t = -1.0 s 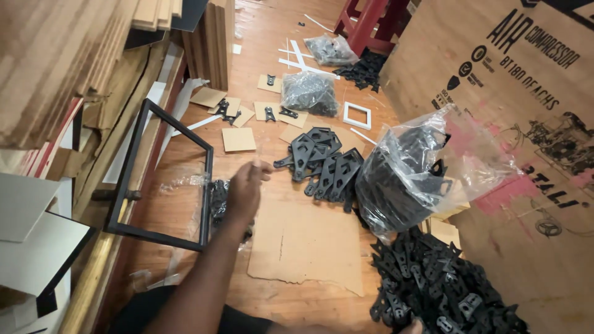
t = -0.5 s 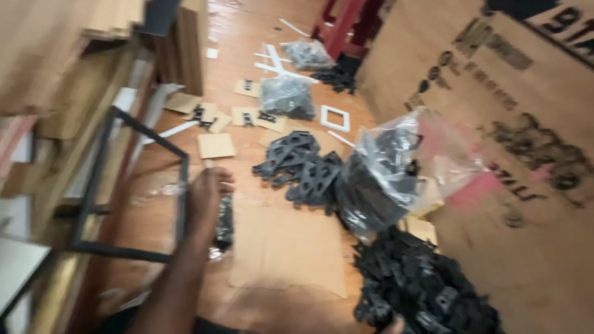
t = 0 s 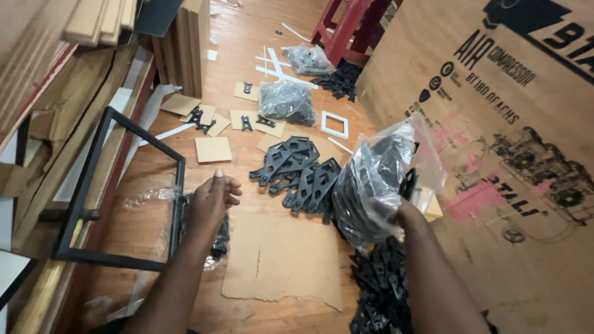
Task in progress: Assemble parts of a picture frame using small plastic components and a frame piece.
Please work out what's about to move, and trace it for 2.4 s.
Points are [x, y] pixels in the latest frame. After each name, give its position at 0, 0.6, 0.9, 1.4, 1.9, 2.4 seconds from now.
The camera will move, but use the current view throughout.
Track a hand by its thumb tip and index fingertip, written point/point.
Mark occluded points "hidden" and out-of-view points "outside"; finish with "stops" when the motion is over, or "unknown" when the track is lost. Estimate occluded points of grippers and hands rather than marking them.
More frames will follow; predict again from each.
black plastic frame stand with cutouts: hidden [427, 181] [416, 178] [505, 173] [463, 191] [296, 217]
left hand: [218, 172]/[236, 186] [223, 171]/[240, 185] [226, 172]/[242, 186] [240, 177]/[250, 192] [258, 195]/[260, 206] [253, 181]/[275, 196]
right hand: [399, 181]/[400, 181] [441, 182]/[434, 175] [420, 170]/[415, 177] [497, 180]/[475, 183] [465, 200]/[452, 205] [327, 225]/[315, 205]

